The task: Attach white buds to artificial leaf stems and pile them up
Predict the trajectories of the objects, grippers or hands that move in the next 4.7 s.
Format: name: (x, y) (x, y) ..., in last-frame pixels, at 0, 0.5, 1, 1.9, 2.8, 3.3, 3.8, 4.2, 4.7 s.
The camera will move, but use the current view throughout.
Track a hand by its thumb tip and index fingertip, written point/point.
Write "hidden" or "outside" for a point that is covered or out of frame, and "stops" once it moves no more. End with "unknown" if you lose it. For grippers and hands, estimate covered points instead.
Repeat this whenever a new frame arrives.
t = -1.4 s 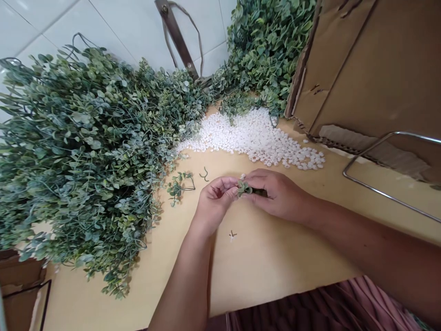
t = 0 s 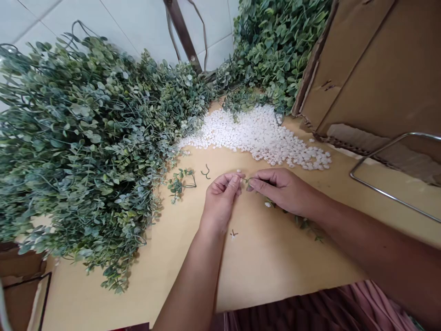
left hand: (244, 175)/(244, 177) (247, 180)/(245, 179) stops

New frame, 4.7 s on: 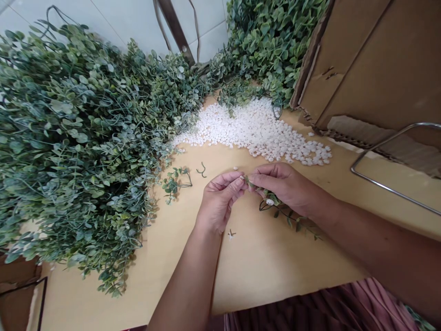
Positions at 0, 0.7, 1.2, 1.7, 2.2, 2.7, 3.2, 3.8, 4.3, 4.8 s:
green artificial leaf sprig: (279, 207) (271, 198) (259, 178) (237, 175) (278, 187) (263, 207) (260, 203) (261, 204) stops
left hand: (247, 180)/(241, 175) (246, 179)/(244, 174) (259, 185)/(255, 193) (247, 180)/(241, 191) (226, 171)/(228, 173) (233, 171)/(238, 168) (242, 177)/(239, 170) (244, 180)/(240, 174) (245, 180)/(241, 174) (248, 182)/(243, 178)
right hand: (244, 180)/(253, 192) (247, 169)/(253, 181) (269, 149)/(263, 157) (252, 195)/(251, 181) (280, 155)/(265, 176) (245, 185)/(250, 194) (244, 183)/(251, 200) (247, 186)/(253, 200) stops

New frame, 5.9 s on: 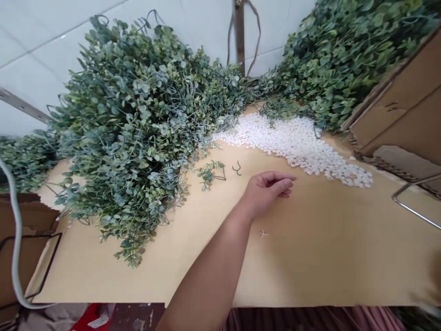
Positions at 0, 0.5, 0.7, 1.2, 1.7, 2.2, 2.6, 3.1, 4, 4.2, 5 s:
green artificial leaf sprig: (210, 173) (210, 173) (208, 177) (283, 148) (280, 172) (275, 176) (282, 189) (284, 194) (293, 204) stops
left hand: (297, 182)/(295, 181) (281, 172)/(279, 168) unknown
right hand: (314, 204)/(295, 202) (227, 185)/(227, 190) (217, 178)/(212, 180) (293, 141)/(297, 147) (285, 167)/(284, 169) (281, 177)/(282, 187) (273, 186)/(285, 188) (279, 174)/(290, 185) (278, 181)/(293, 191) (278, 183)/(285, 193) (280, 186)/(284, 197)

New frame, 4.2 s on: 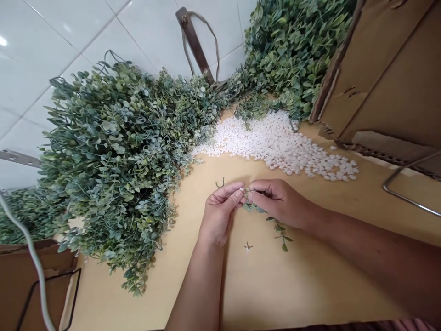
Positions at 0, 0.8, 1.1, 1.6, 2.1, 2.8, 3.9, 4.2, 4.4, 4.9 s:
green artificial leaf sprig: (266, 215) (267, 216) (266, 216) (266, 216) (265, 217) (266, 216) (266, 214) (265, 213) (268, 208) (275, 203)
small white bud: (242, 189) (244, 193) (244, 193) (246, 194) (246, 194) (247, 192) (248, 193) (248, 190) (246, 183) (254, 173)
left hand: (247, 193)/(243, 185) (248, 196)/(245, 192) (248, 195)/(243, 190) (251, 197)/(246, 192) (250, 196)/(246, 191) (249, 194)/(248, 191) (251, 195)/(249, 192) (252, 193)/(252, 189) (250, 204)/(247, 185) (257, 197)/(253, 203)
right hand: (250, 195)/(259, 205) (252, 198)/(258, 209) (252, 198)/(262, 209) (252, 197)/(264, 209) (253, 199)/(259, 208) (253, 197)/(257, 207) (253, 198)/(260, 208) (252, 194)/(264, 202) (249, 186)/(262, 197) (250, 180)/(264, 192)

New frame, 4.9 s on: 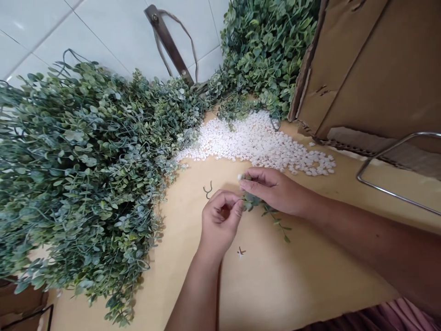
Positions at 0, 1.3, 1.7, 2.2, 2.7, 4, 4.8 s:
green artificial leaf sprig: (263, 206) (272, 222) (274, 218) (271, 226) (271, 224) stops
small white bud: (240, 177) (240, 214) (244, 212) (245, 226) (246, 224) stops
small white bud: hidden hidden (223, 165) (227, 186) (232, 188) (232, 186) (235, 188)
left hand: (246, 200)/(242, 207) (215, 160)/(219, 159) (225, 167)/(222, 171) (232, 187)/(228, 183) (236, 191)/(234, 187) (235, 188)/(233, 184) (239, 192)/(236, 188)
right hand: (236, 184)/(252, 195) (239, 187)/(257, 195) (238, 183)/(255, 193) (236, 194)/(252, 202) (237, 192)/(246, 204) (238, 192)/(253, 202) (240, 193)/(258, 199)

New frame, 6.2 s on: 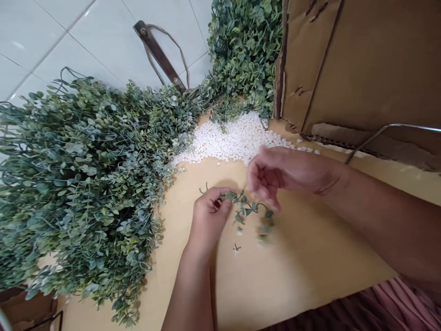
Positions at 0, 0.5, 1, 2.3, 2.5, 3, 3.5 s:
left hand: (233, 200)/(236, 194) (224, 192)/(225, 187) (232, 186)/(234, 186) (223, 182)/(221, 180) (226, 183)/(224, 178) (231, 184)/(226, 180) (230, 184)/(227, 178)
right hand: (247, 155)/(250, 188) (234, 188)/(240, 197) (234, 192)/(245, 197) (230, 185)/(237, 195) (231, 186)/(243, 194) (234, 188)/(248, 194) (236, 186)/(249, 192)

